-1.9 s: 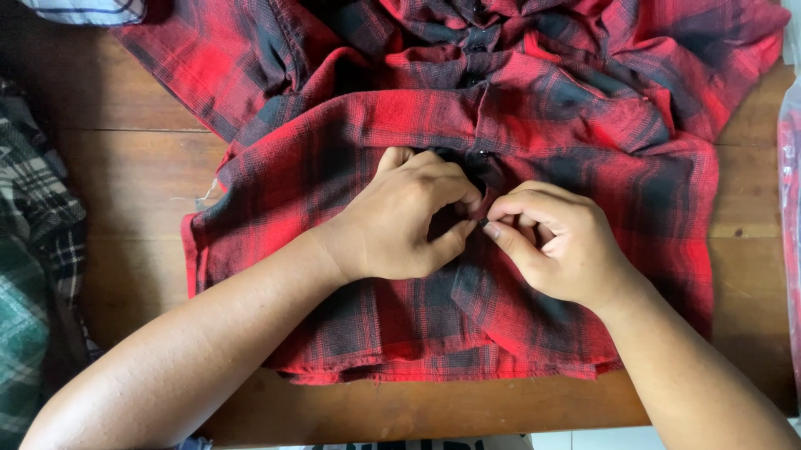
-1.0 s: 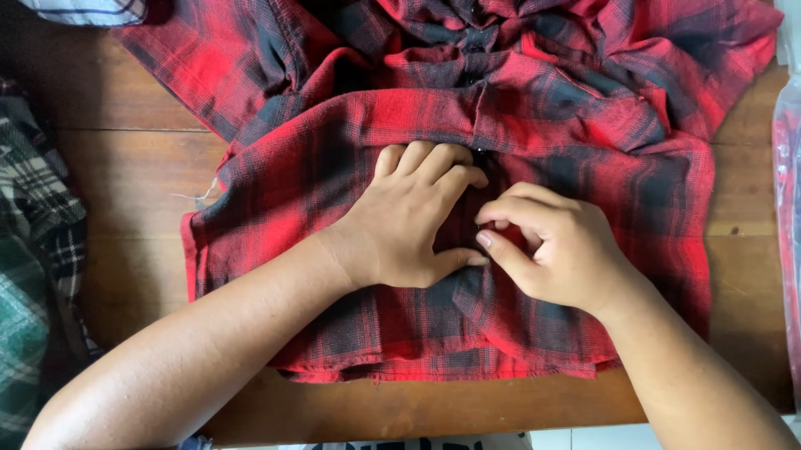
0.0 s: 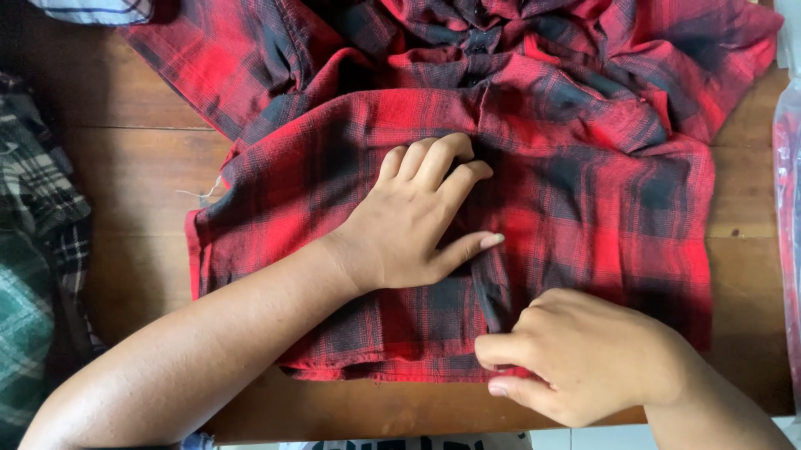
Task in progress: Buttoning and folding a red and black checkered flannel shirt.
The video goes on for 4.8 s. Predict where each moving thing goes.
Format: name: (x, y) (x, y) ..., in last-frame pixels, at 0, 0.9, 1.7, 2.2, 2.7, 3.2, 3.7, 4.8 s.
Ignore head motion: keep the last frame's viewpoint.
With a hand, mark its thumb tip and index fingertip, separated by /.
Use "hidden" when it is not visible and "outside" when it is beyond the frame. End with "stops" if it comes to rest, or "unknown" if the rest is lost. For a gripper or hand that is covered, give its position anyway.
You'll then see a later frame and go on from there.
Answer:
red and black checkered flannel shirt: (457, 165) (443, 183) (396, 153) (408, 213) (413, 107) outside (443, 87) (440, 204)
left hand: (494, 242)/(486, 166) (361, 261)/(366, 263) (277, 170)/outside (248, 220)/(265, 37) (144, 25)/outside unknown
right hand: (497, 385)/(508, 369) (537, 221)/(526, 198) (507, 72)/outside (543, 237)/(492, 72) (722, 42)/outside outside (665, 106)/(671, 50) (778, 364)/(778, 357)

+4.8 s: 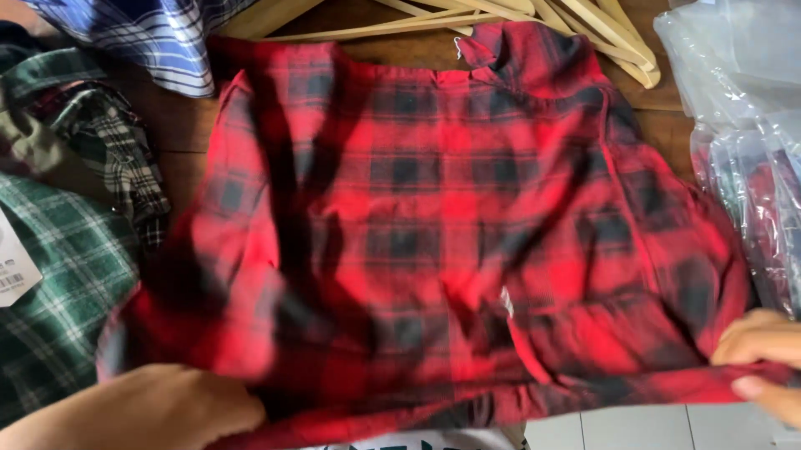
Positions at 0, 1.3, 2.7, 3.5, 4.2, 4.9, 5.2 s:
left hand: (225, 449)/(227, 447) (321, 188)/(304, 164) (365, 111)/(347, 74) (533, 221)/(535, 184) (558, 242)/(570, 193) (434, 182)/(430, 133) (394, 167)/(381, 122)
right hand: (735, 390)/(734, 383) (610, 154)/(614, 129) (534, 145)/(546, 112) (642, 183)/(631, 173) (674, 148)/(674, 189) (671, 173)/(692, 162) (621, 104)/(637, 93)

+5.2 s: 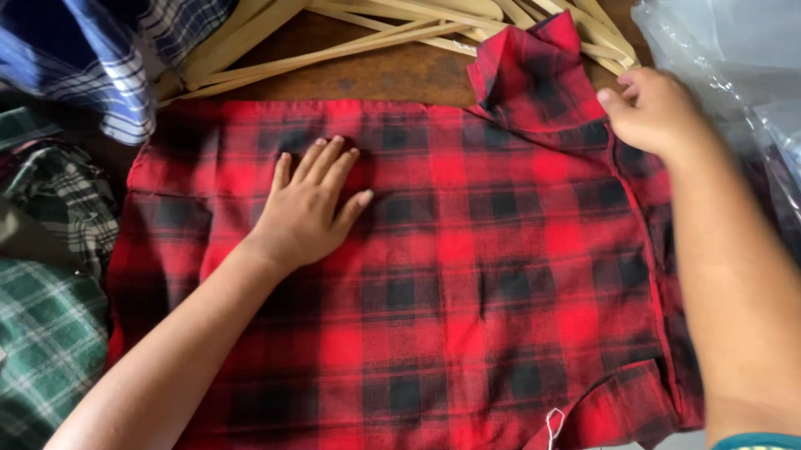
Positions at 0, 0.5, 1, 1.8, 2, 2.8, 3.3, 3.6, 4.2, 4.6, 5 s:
left hand: (366, 197)/(347, 147) (348, 176)/(318, 130) (306, 192)/(277, 146) (403, 177)/(397, 136) (403, 178)/(390, 135) (414, 186)/(390, 131) (398, 189)/(391, 136) (409, 185)/(392, 134) (410, 184)/(387, 133) (395, 187)/(381, 135) (382, 188)/(375, 140)
right hand: (609, 100)/(625, 85) (584, 68)/(587, 59) (503, 195)/(515, 150) (405, 199)/(406, 150) (407, 198)/(404, 145) (572, 120)/(599, 93) (392, 179)/(394, 131) (455, 164)/(453, 127) (587, 129)/(612, 98) (382, 174)/(395, 117) (370, 190)/(385, 136)

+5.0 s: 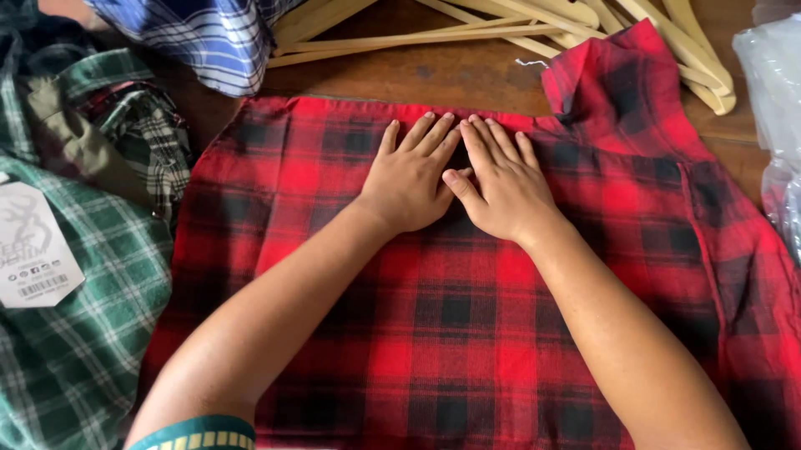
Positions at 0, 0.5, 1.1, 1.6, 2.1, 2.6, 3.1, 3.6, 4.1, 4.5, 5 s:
left hand: (458, 177)/(458, 127) (326, 148)/(306, 102) (349, 158)/(330, 100) (518, 176)/(496, 123) (517, 185)/(489, 128) (508, 186)/(489, 124) (511, 182)/(488, 122) (512, 182)/(492, 120) (510, 175)/(491, 124) (506, 179)/(489, 123) (420, 150)/(406, 96)
right hand: (447, 178)/(468, 125) (445, 180)/(466, 130) (446, 182)/(468, 129) (467, 186)/(480, 133) (552, 187)/(555, 141) (713, 197)/(732, 166) outside (793, 290)/outside (510, 190)/(511, 139) (636, 150)/(649, 117) (672, 138)/(689, 111)

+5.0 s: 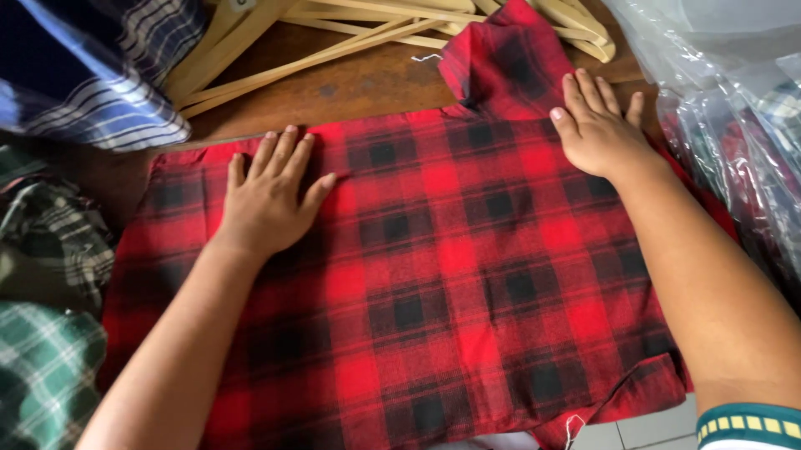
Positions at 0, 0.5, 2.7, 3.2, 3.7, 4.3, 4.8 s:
red and black checkered flannel shirt: (407, 275) (407, 275) (404, 292) (421, 322) (431, 336) (431, 347) (414, 344)
left hand: (329, 183)/(303, 135) (211, 184)/(201, 146) (66, 200)/(58, 184) (76, 300)/(77, 279) (153, 392)/(154, 378) (301, 349)/(296, 276) (419, 258)/(418, 224)

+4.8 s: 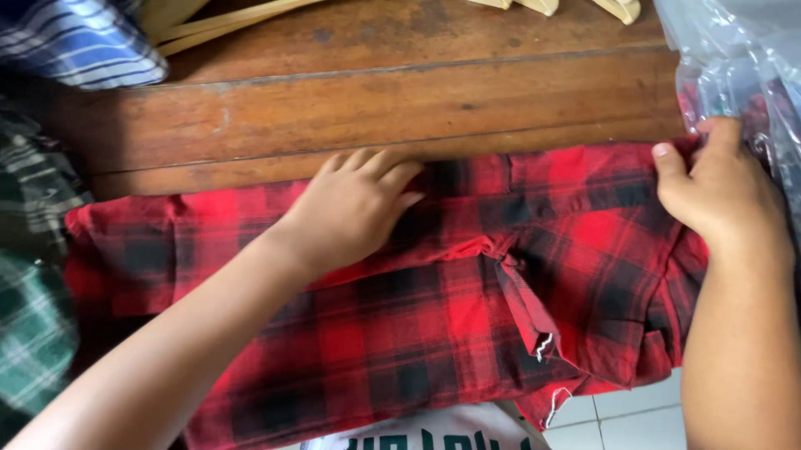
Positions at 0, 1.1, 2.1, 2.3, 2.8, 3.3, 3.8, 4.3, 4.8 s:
left hand: (413, 198)/(414, 163) (551, 208)/(576, 173) (600, 228)/(613, 176) (581, 234)/(596, 187) (562, 224)/(577, 172) (438, 239)/(445, 180) (419, 252)/(419, 195) (228, 260)/(200, 199) (170, 222)/(157, 191)
right hand: (670, 154)/(713, 135) (711, 226)/(721, 230) (673, 148)/(689, 143) (585, 185)/(590, 143) (626, 177)/(647, 143) (605, 166)/(638, 133) (432, 245)/(408, 186) (423, 252)/(400, 195) (454, 189)/(445, 155)

